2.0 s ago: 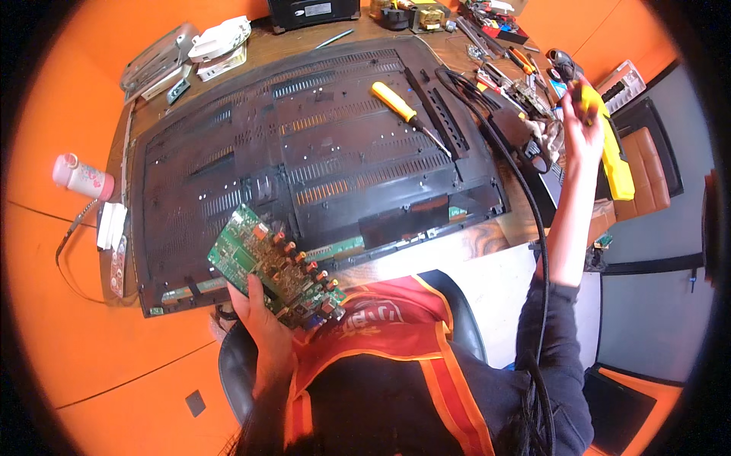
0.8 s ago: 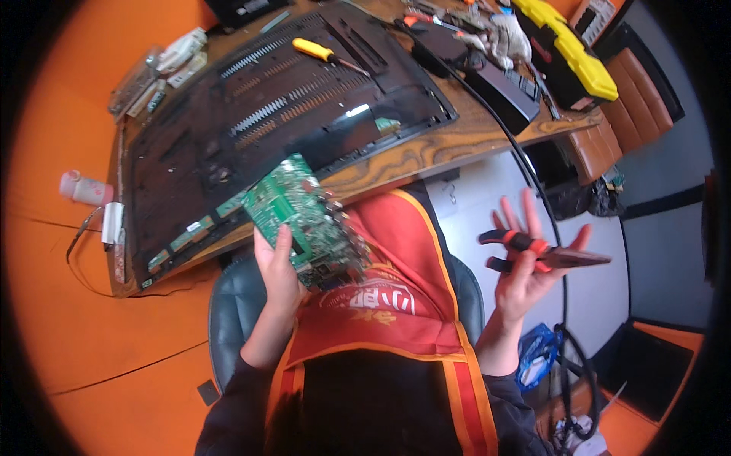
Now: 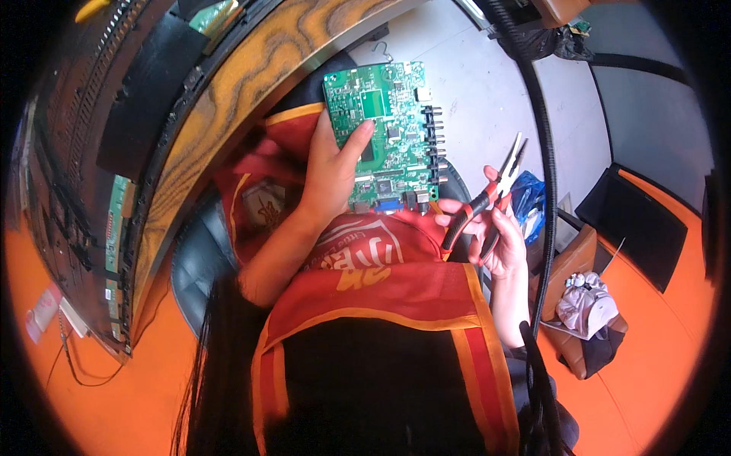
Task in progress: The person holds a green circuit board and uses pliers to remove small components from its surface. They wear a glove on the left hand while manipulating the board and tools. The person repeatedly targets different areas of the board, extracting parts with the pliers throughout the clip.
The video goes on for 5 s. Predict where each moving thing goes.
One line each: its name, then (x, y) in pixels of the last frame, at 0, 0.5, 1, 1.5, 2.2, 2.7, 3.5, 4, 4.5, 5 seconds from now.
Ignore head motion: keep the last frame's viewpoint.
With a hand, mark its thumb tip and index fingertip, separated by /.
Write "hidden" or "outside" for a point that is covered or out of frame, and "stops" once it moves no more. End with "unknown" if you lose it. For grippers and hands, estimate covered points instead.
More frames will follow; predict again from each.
green circuit board: (383, 137) (394, 140) (378, 182) (320, 189) (361, 185) (355, 183) (354, 169) (351, 192) (368, 193) (371, 199)
red and black needle-nose pliers: (492, 196) (476, 239) (528, 218) (479, 164) (446, 151) (435, 142) (437, 219) (501, 120) (454, 111) (406, 124)
left hand: (371, 122)/(367, 102) (351, 112)/(366, 98) (312, 151)/(341, 126) (293, 210)/(316, 159) (354, 203)/(360, 179) (350, 200)/(354, 177) (341, 199)/(337, 170) (341, 200)/(351, 176) (359, 204)/(369, 183) (368, 207)/(378, 184)
right hand: (494, 205)/(481, 165) (466, 280)/(448, 224) (537, 236)/(516, 190) (471, 207)/(463, 138) (474, 172)/(465, 118) (464, 171)/(447, 120) (457, 275)/(421, 249) (457, 165)/(453, 128) (426, 131)/(428, 99) (389, 143)/(390, 114)

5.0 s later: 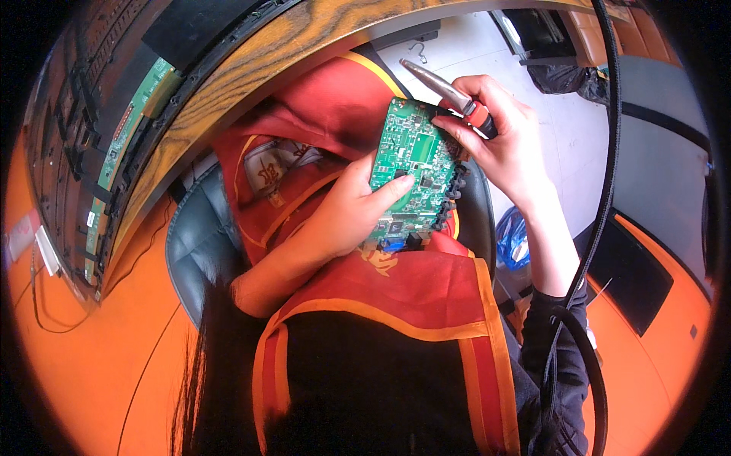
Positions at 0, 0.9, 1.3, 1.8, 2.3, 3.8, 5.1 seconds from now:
green circuit board: (416, 171) (419, 172) (400, 159) (385, 152) (403, 152) (418, 174) (432, 152)
red and black needle-nose pliers: (466, 107) (514, 73) (531, 116) (450, 175) (499, 151) (485, 182) (507, 142)
left hand: (413, 177)/(424, 158) (408, 180)/(420, 165) (394, 162)/(404, 149) (379, 151)/(388, 135) (394, 156)/(400, 142) (412, 180)/(416, 166) (428, 159)/(431, 144)
right hand: (445, 121)/(454, 94) (481, 100)/(491, 82) (516, 139)/(512, 114) (443, 213)/(437, 182) (494, 174)/(505, 129) (490, 233)/(485, 207) (528, 171)/(527, 119)

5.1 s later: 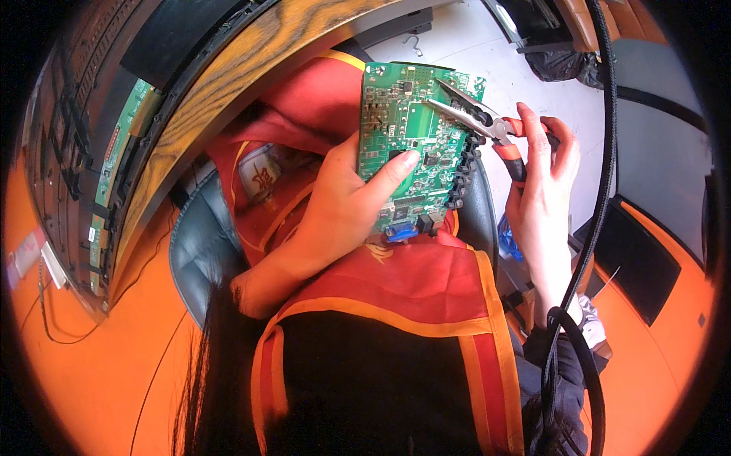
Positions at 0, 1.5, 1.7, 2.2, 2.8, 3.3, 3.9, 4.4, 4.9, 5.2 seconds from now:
green circuit board: (418, 148) (435, 148) (433, 143) (456, 147) (436, 94) (102, 70) (128, 62) (122, 51) (99, 54) (99, 54)
red and black needle-nose pliers: (500, 132) (500, 133) (497, 144) (496, 197) (546, 191) hidden hidden hidden hidden (696, 175)
left hand: (413, 156)/(418, 140) (434, 155)/(441, 144) (428, 154)/(432, 142) (427, 172)/(433, 164) (410, 131)/(407, 107) (79, 74)/(86, 66) (99, 65)/(83, 57) (91, 57)/(74, 40) unknown
right hand: (524, 162)/(518, 107) (552, 165)/(526, 106) (531, 182)/(526, 134) (506, 265)/(486, 243) (551, 232)/(510, 197) unknown

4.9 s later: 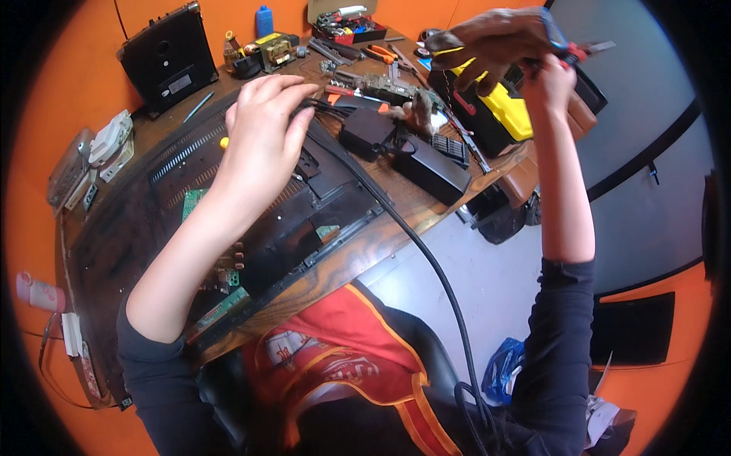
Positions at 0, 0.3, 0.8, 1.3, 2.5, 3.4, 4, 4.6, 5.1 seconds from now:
green circuit board: (219, 256) (219, 256) (219, 256) (219, 256) (219, 256) (219, 256) (219, 256) (219, 256) (211, 238)
red and black needle-nose pliers: (571, 54) (594, 244) (428, 315) (406, 329) (420, 315) (389, 345) (386, 366) (365, 374) (379, 361)
white work glove with blue cuff: (497, 41) (533, 219) (386, 321) (368, 322) (377, 299) (376, 306) (385, 314) (159, 262) (168, 225)
left hand: (297, 115)/(303, 91) (308, 352)/(329, 348) (386, 327)/(383, 320) (374, 354)/(375, 342) (383, 302)/(394, 294) (375, 285)/(388, 274) (405, 293)/(391, 282) (183, 233)/(171, 219) (212, 218)/(197, 216)
right hand: (542, 51)/(544, 45) (573, 234)/(577, 224) (398, 336)/(407, 319) (384, 348)/(388, 332) (398, 336)/(404, 316) (373, 357)/(373, 341) (378, 372)/(366, 364) (373, 389)/(351, 372) (376, 382)/(364, 365)

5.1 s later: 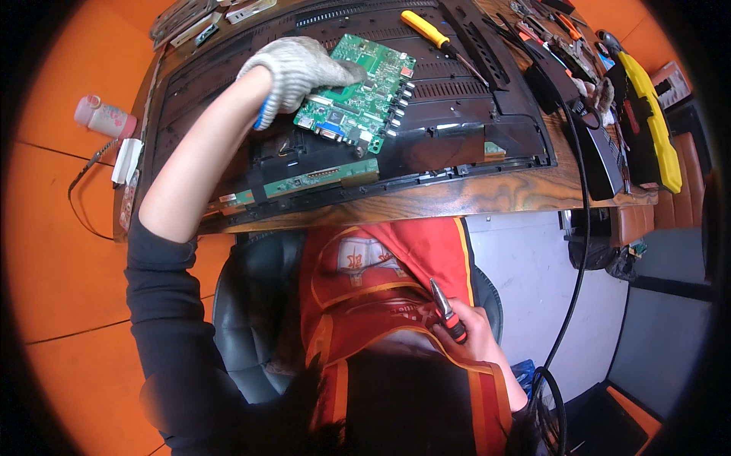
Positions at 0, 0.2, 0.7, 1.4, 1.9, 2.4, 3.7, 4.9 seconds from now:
green circuit board: (358, 93) (361, 85) (455, 297) (460, 285) (461, 297) (459, 294) (472, 274) (465, 300)
red and black needle-nose pliers: (448, 312) (448, 311) (527, 324) (543, 301) (526, 293) (519, 287) (486, 315) (521, 291)
white work glove with blue cuff: (297, 72) (290, 78) (395, 282) (411, 293) (410, 306) (410, 307) (419, 309) (410, 305)
left hand: (359, 80)/(336, 75) (359, 65)/(367, 69) (447, 286)/(468, 269) (459, 273)/(461, 260) (461, 293)/(467, 271) (462, 289)/(468, 269) (464, 284)/(462, 258) (464, 294)/(465, 286)
right hand: (432, 333)/(432, 308) (431, 333)/(431, 307) (504, 339)/(509, 317) (528, 322)/(540, 288) (536, 301)/(540, 272) (536, 298)/(534, 271) (478, 351)/(481, 317) (536, 302)/(537, 275)

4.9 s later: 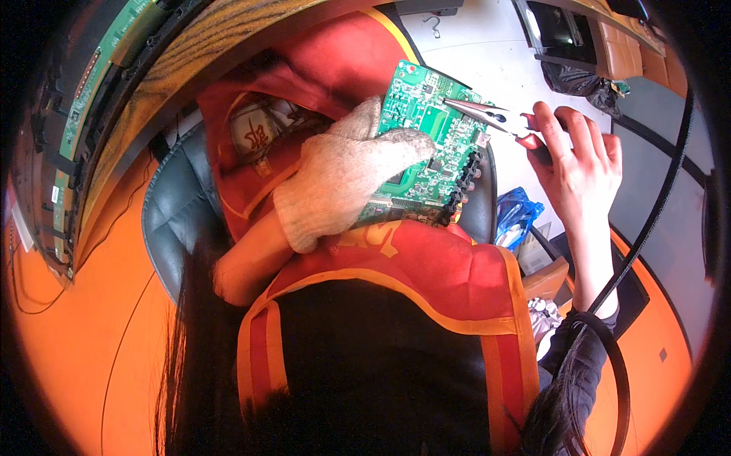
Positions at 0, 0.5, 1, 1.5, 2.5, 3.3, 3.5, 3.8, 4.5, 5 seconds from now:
green circuit board: (429, 144) (433, 141) (427, 143) (452, 140) (441, 134) (446, 154) (445, 149) (435, 148) stops
red and black needle-nose pliers: (514, 123) (506, 192) (549, 172) (542, 164) (543, 141) (528, 142) (540, 163) (535, 135) (516, 127) (509, 150)
white work glove with blue cuff: (343, 177) (347, 179) (343, 177) (355, 178) (353, 176) (355, 187) (362, 184) (355, 179) stops
left hand: (424, 140)/(424, 125) (425, 139)/(424, 125) (413, 141)/(416, 115) (444, 137)/(446, 119) (440, 134)/(439, 114) (445, 165)/(440, 132) (438, 160)/(433, 126) (422, 155)/(419, 120) (442, 150)/(427, 126) (429, 153)/(419, 120)
right hand: (538, 139)/(537, 101) (506, 236)/(508, 225) (545, 222)/(526, 189) (535, 212)/(525, 159) (549, 184)/(548, 129) (558, 165)/(554, 124) (551, 171)/(549, 136) (552, 146)/(551, 112) (541, 143)/(540, 111) (526, 195)/(524, 157)

